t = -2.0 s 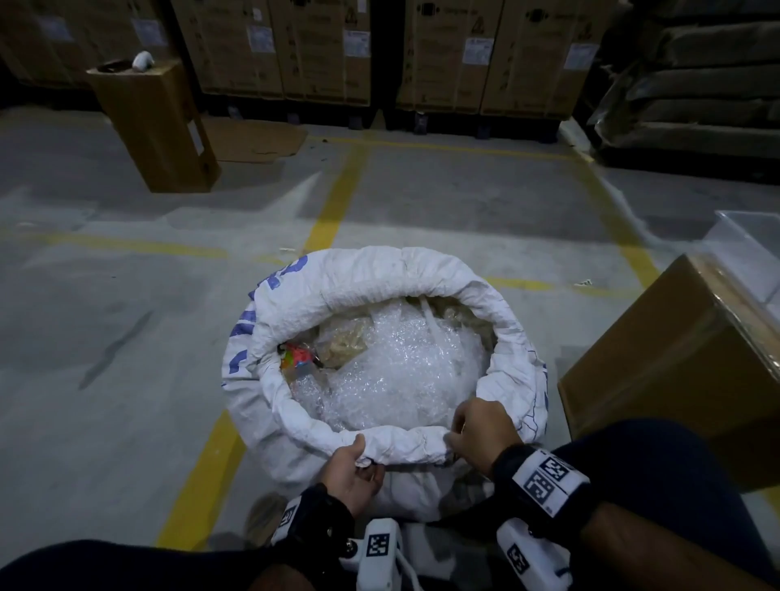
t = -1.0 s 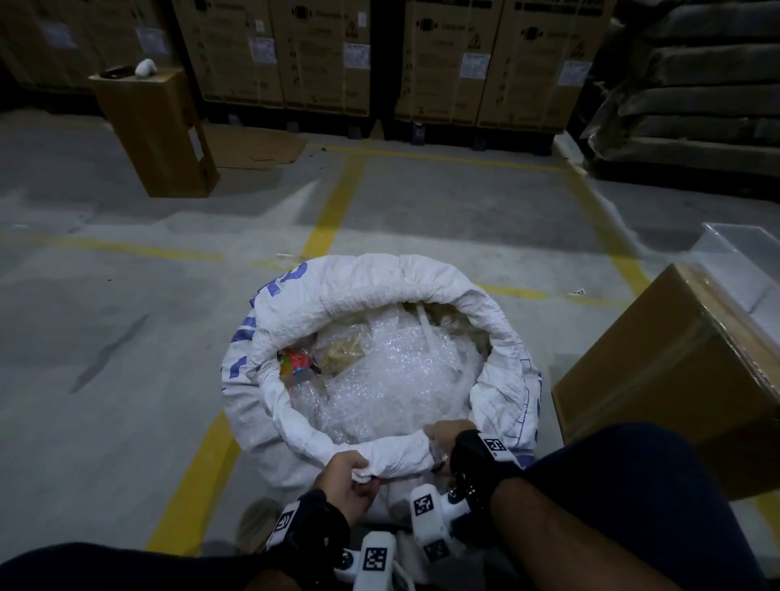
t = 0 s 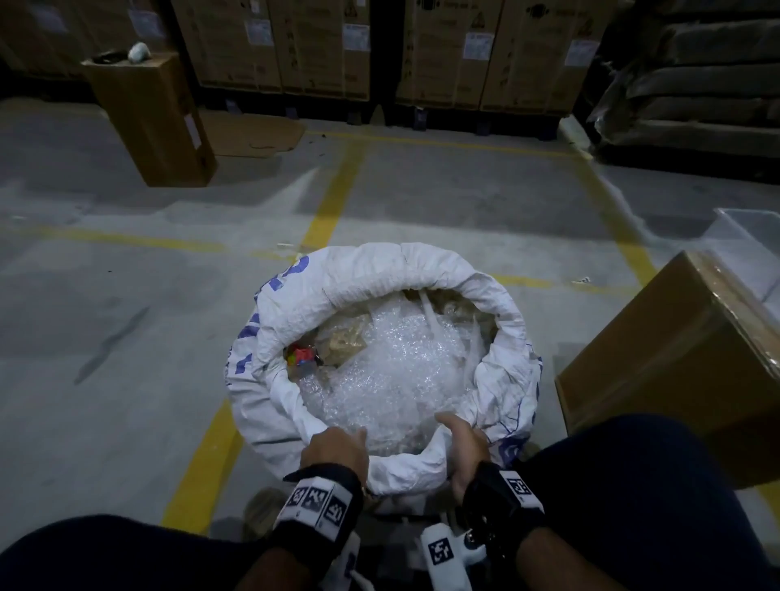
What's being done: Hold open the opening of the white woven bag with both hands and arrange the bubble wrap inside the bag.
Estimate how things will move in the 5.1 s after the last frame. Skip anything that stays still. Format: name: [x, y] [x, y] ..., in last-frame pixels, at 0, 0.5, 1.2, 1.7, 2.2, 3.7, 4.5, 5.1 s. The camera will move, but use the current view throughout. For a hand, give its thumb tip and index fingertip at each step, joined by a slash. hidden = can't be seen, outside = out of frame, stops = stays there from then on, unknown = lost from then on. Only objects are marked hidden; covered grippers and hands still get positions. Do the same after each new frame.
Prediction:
white woven bag: [383, 375] [383, 368] [387, 358] [391, 366] [390, 371] [399, 353] [397, 362] [392, 359]
left hand: [361, 423]/[341, 446] [368, 429]/[363, 440] [373, 399]/[399, 408] [389, 442]/[394, 441] [359, 433]/[337, 455] [404, 410]/[415, 430] [380, 424]/[354, 460] [366, 432]/[372, 429]
right hand: [429, 411]/[444, 428] [423, 400]/[436, 421] [428, 381]/[430, 397] [415, 411]/[437, 435] [446, 438]/[458, 441] [437, 391]/[439, 410] [456, 446]/[459, 446] [450, 440]/[442, 434]

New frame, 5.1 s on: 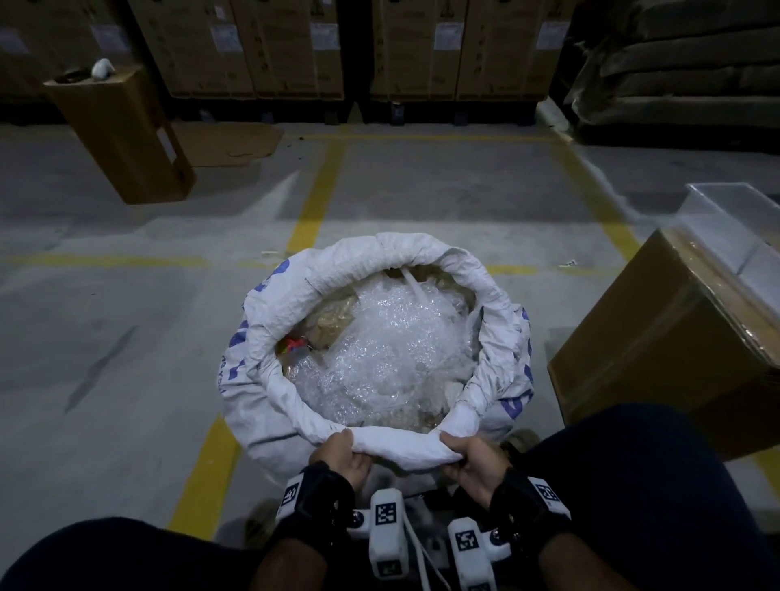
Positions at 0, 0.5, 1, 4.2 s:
right hand: [438, 439]/[430, 434] [427, 451]/[428, 443] [403, 439]/[394, 435] [424, 426]/[422, 436]

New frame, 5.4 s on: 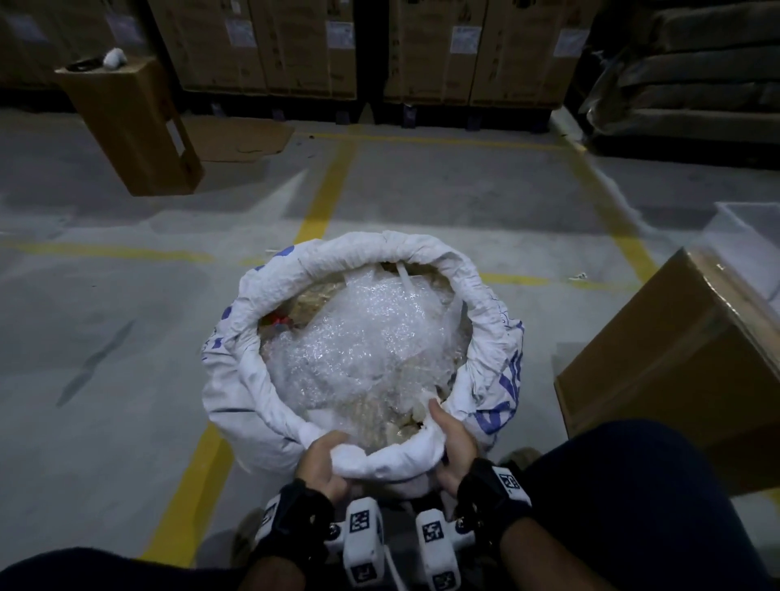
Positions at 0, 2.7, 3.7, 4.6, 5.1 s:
white woven bag: [362, 363] [351, 386] stops
left hand: [352, 439]/[371, 448] [385, 493]/[389, 489] [345, 481]/[353, 481] [368, 484]/[385, 487] [358, 495]/[367, 507]
right hand: [426, 394]/[410, 414] [452, 445]/[452, 441] [458, 433]/[453, 427] [456, 436]/[458, 441] [456, 441]/[456, 441]

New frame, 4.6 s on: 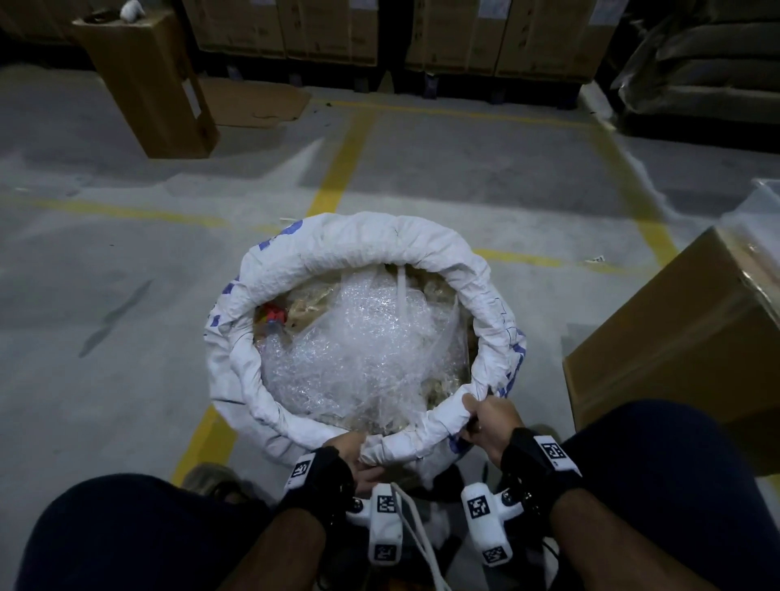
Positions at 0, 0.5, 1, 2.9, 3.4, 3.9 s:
white woven bag: [364, 344] [366, 345] [367, 352] [368, 328] [364, 329] [366, 321]
left hand: [376, 440]/[392, 444] [365, 450]/[374, 461] [364, 455]/[367, 462] [355, 423]/[362, 415] [361, 404]/[369, 404] [366, 400]/[372, 402]
right hand: [464, 400]/[466, 405] [464, 405]/[464, 406] [464, 418]/[463, 422] unknown

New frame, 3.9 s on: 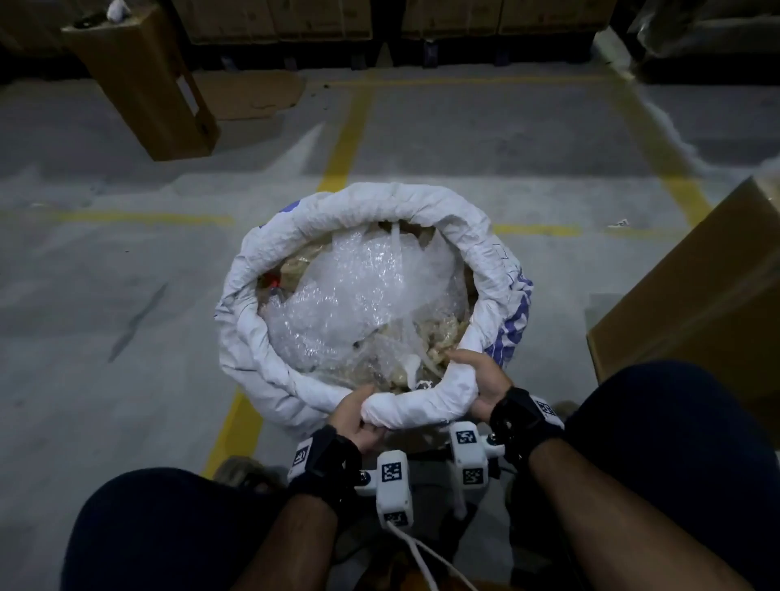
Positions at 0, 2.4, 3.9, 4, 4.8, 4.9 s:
white woven bag: [372, 311] [371, 325] [373, 346] [374, 349] [390, 354] [393, 352]
left hand: [378, 391]/[386, 392] [336, 402]/[355, 386] [378, 446]/[386, 450] [379, 452]/[384, 458] [503, 362]/[487, 366] [531, 349]/[539, 329]
right hand: [440, 356]/[427, 363] [427, 360]/[453, 375] [455, 419]/[472, 439] [468, 396]/[491, 430] [512, 416]/[517, 416] [514, 412]/[521, 414]

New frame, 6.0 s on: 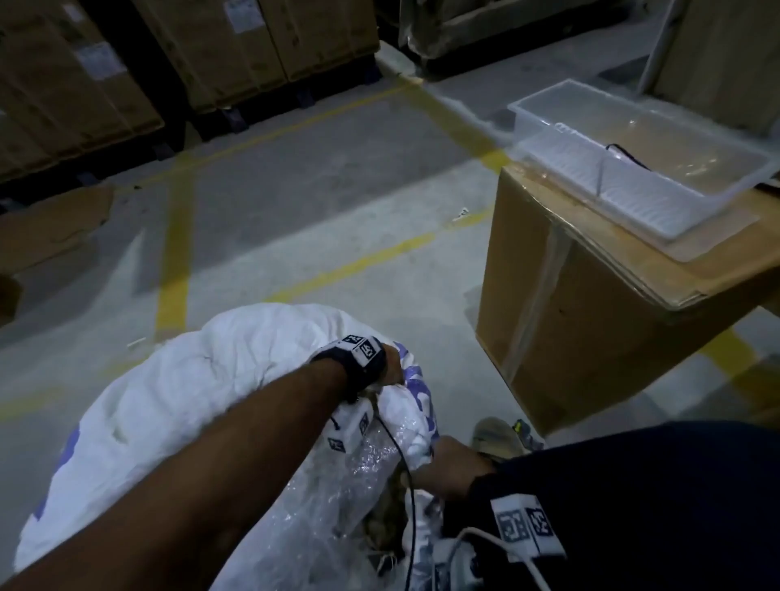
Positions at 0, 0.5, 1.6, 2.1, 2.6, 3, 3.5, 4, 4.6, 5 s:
white woven bag: [244, 461] [243, 465] [278, 459] [255, 476] [241, 492] [239, 493] [243, 489] [254, 484] [231, 509] [221, 512]
left hand: [391, 385]/[378, 381] [326, 351]/[323, 330] [298, 340]/[276, 355] [242, 383]/[234, 365] [178, 502]/[172, 452] [194, 474]/[171, 457] [163, 411]/[141, 449] [173, 409]/[169, 414] [123, 518]/[115, 477] [88, 507]/[65, 536]
right hand: [401, 465]/[416, 466] [396, 433]/[406, 405] [363, 381]/[366, 353] [331, 366]/[324, 362] [292, 384]/[301, 352] [325, 381]/[301, 373] [276, 343]/[300, 354] [280, 332]/[295, 325] [214, 421]/[186, 427] [187, 450]/[159, 450]

